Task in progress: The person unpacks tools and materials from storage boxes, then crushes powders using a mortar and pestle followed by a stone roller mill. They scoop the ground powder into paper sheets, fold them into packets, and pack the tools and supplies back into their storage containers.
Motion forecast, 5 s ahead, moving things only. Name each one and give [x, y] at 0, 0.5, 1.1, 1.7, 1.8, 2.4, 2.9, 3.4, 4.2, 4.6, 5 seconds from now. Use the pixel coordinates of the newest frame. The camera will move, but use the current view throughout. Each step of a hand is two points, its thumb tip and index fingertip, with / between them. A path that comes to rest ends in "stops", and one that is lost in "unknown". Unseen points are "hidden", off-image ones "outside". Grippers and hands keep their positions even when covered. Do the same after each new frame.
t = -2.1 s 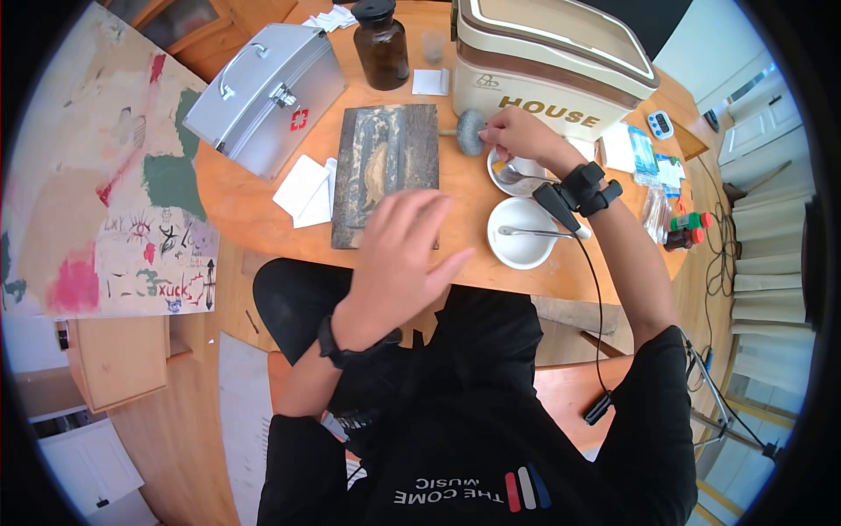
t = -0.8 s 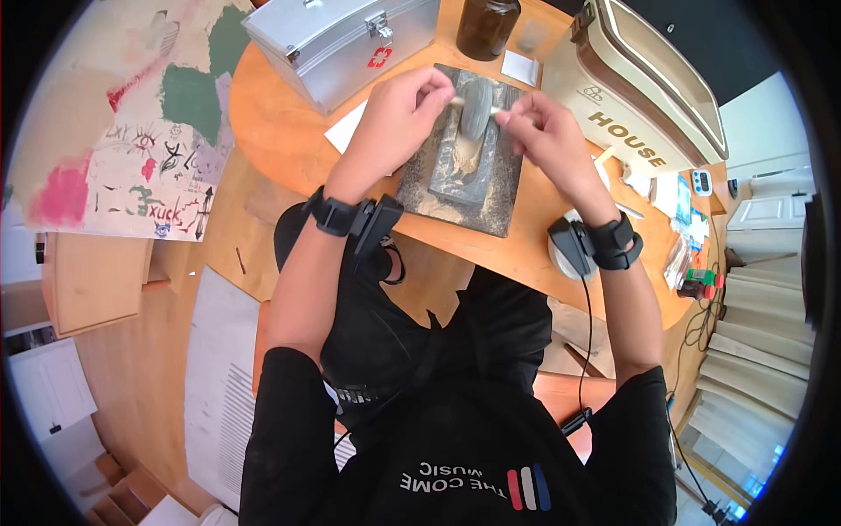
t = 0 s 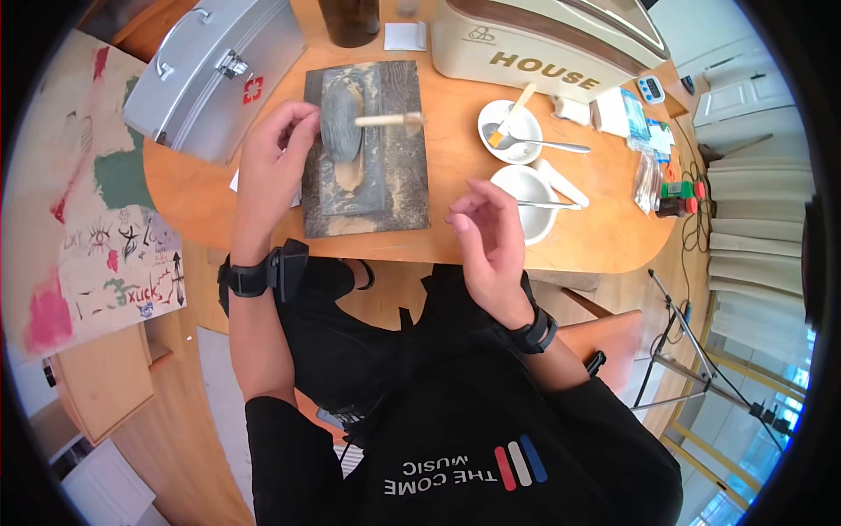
gray stone roller wheel with wooden axle: [340, 124] [342, 132] [353, 118] [340, 121] [342, 150] [345, 112] [349, 98] [348, 124] [344, 96] stops
left hand: [317, 119]/[321, 122] [315, 131]/[313, 131] [307, 125]/[306, 120] [285, 147]/[287, 141] [286, 159]/[290, 150] [292, 130]/[295, 123] [291, 109]/[294, 120] [297, 116]/[289, 136] [305, 96]/[297, 122] [305, 86]/[299, 116] [310, 95]/[304, 124]
right hand: [453, 219]/[465, 183] [415, 131]/[414, 113] [402, 121]/[397, 119] [384, 110]/[381, 108] [391, 133]/[386, 127] [387, 109]/[385, 111] [391, 96]/[391, 99] [392, 116]/[393, 120] [383, 84]/[393, 93] [377, 82]/[392, 97] [377, 90]/[396, 105]

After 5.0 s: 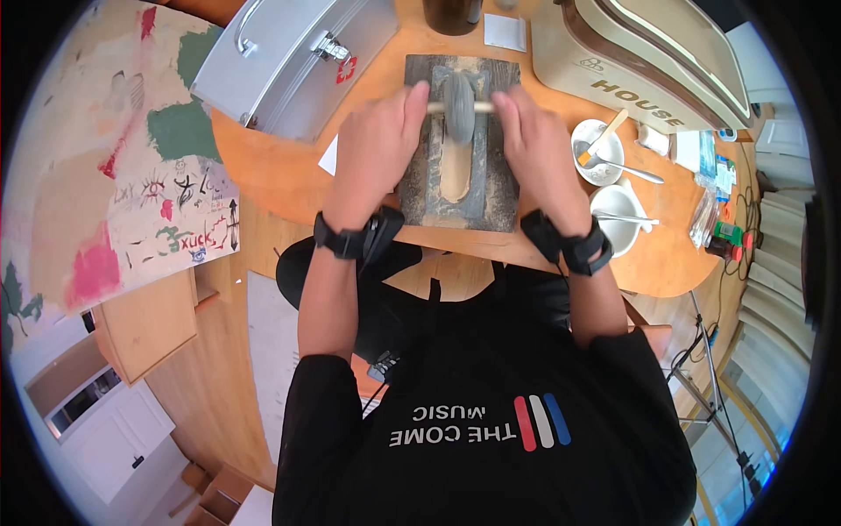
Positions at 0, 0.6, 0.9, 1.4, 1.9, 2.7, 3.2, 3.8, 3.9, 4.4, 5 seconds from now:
gray stone roller wheel with wooden axle: [459, 108] [459, 161] [455, 105] [458, 111] [455, 116] [458, 166] [454, 157] [455, 96] [457, 138] [458, 157] [458, 143]
left hand: [426, 101]/[413, 125] [428, 121]/[417, 152] [418, 88]/[409, 118] [426, 90]/[409, 121] [420, 97]/[412, 121] [420, 137]/[406, 151] [409, 132]/[396, 142] [417, 93]/[399, 110] [417, 119]/[394, 132] [423, 129]/[409, 146] [423, 123]/[412, 141]
right hand: [495, 109]/[507, 124] [496, 154]/[510, 163] [488, 107]/[505, 120] [488, 113]/[508, 124] [487, 116]/[503, 124] [486, 163]/[502, 173] [477, 152]/[499, 161] [495, 102]/[497, 115] [497, 132]/[498, 144] [504, 155]/[508, 172] [501, 143]/[507, 157]

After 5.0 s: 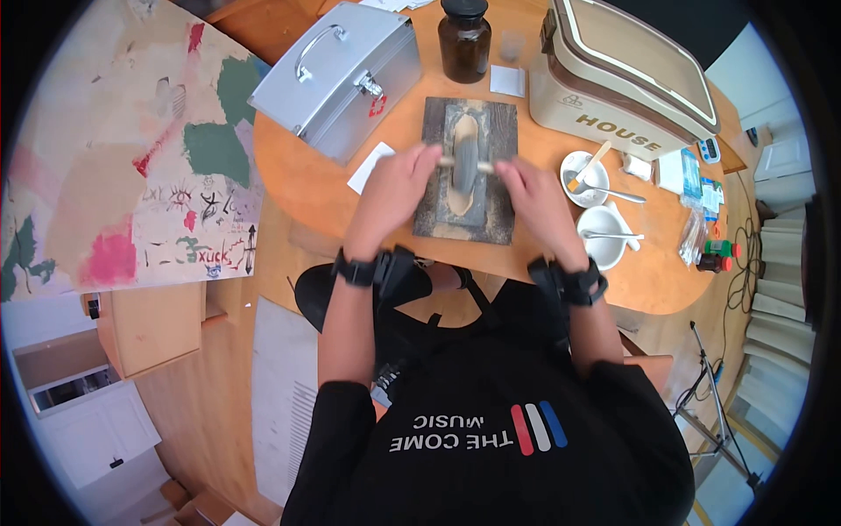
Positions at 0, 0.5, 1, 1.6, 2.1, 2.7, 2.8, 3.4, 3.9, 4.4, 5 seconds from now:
gray stone roller wheel with wooden axle: [464, 164] [468, 139] [462, 137] [458, 176] [468, 163] [470, 130] [466, 134] [460, 175] [458, 175] [469, 135] [463, 162]
left hand: [438, 146]/[428, 163] [446, 132]/[437, 146] [428, 130]/[421, 148] [416, 155]/[410, 169] [452, 144]/[434, 163] [446, 118]/[435, 138] [441, 124]/[431, 141] [422, 148]/[420, 165] [424, 157]/[417, 173] [433, 124]/[424, 141] [429, 145]/[420, 158]
right hand: [497, 164]/[503, 178] [504, 138]/[515, 160] [489, 137]/[499, 151] [474, 168]/[492, 181] [510, 163]/[516, 190] [508, 134]/[516, 156] [504, 140]/[514, 160] [487, 170]/[499, 186] [487, 166]/[501, 181] [497, 138]/[507, 153] [492, 163]/[502, 179]

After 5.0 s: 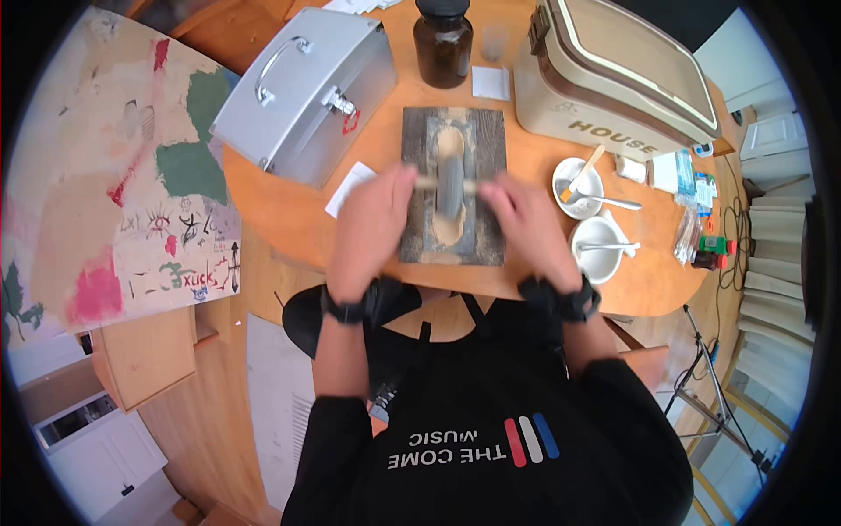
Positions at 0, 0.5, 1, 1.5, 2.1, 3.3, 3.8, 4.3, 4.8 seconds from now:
gray stone roller wheel with wooden axle: [449, 187] [448, 206] [445, 167] [445, 148] [454, 206] [448, 202] [446, 197] [448, 163] [453, 153]
left hand: [410, 170]/[401, 183] [414, 185]/[404, 196] [408, 159]/[402, 170] [407, 138]/[400, 158] [422, 183]/[413, 200] [406, 177]/[399, 196] [400, 172]/[394, 188] [407, 150]/[397, 172] [415, 147]/[404, 166]
right hand: [481, 187]/[493, 201] [484, 196]/[498, 209] [480, 169]/[494, 184] [478, 153]/[489, 172] [490, 200]/[501, 212] [477, 199]/[489, 212] [467, 188]/[481, 200] [475, 162]/[485, 178] [485, 160]/[493, 175]

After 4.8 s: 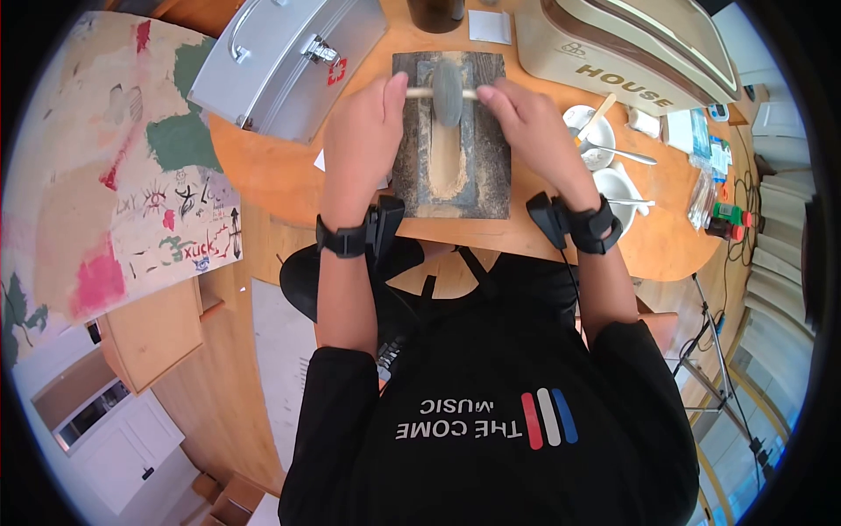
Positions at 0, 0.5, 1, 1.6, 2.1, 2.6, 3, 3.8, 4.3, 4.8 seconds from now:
gray stone roller wheel with wooden axle: [447, 93] [444, 130] [448, 138] [449, 111] [448, 145] [443, 148] [440, 146] [451, 132] [451, 156] [445, 114]
left hand: [403, 89]/[393, 111] [398, 108]/[390, 131] [402, 115]/[400, 136] [415, 98]/[407, 120] [427, 115]/[417, 136] [418, 123]/[415, 145] [398, 120]/[396, 143] [417, 103]/[403, 128] [420, 129]/[412, 149] [405, 101]/[397, 124]
right hand: [483, 100]/[493, 118] [477, 129]/[489, 140] [483, 133]/[496, 146] [492, 116]/[504, 133] [504, 143]/[513, 158] [499, 147]/[515, 164] [479, 136]/[498, 153] [493, 134]/[503, 154] [494, 145]/[505, 160] [486, 114]/[499, 131]

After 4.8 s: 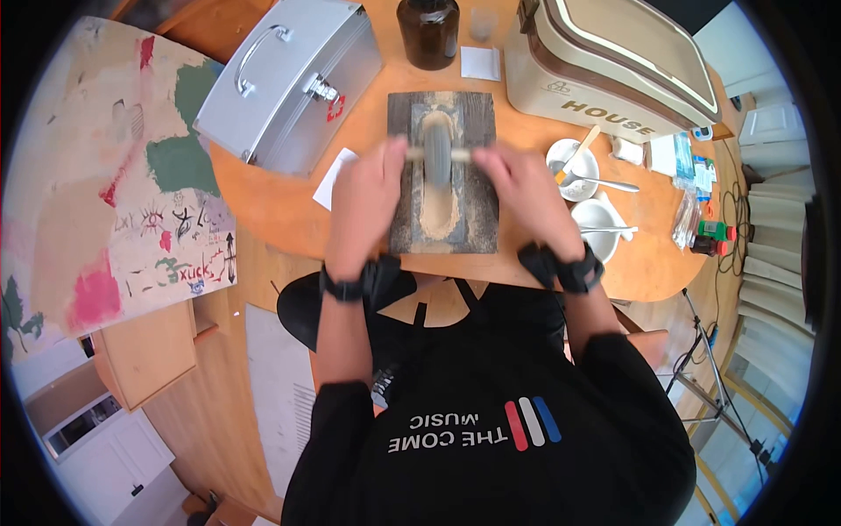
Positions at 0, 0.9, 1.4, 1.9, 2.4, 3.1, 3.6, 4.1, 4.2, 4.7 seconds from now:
gray stone roller wheel with wooden axle: [438, 155] [436, 143] [436, 188] [439, 208] [437, 156] [440, 196] [435, 169] [436, 145] [434, 138] [436, 151]
left hand: [400, 143]/[393, 164] [393, 139]/[387, 162] [401, 168]/[397, 186] [396, 179]/[392, 195] [400, 152]/[392, 172] [400, 165]/[398, 186] [392, 151]/[386, 173] [392, 140]/[388, 165] stops
right hand: [476, 156]/[488, 170] [466, 147]/[481, 160] [476, 184]/[493, 195] [467, 204]/[484, 213] [471, 158]/[487, 174] [475, 191]/[490, 204] [465, 169]/[478, 180] [468, 149]/[480, 165] [470, 141]/[482, 157] [471, 155]/[483, 164]

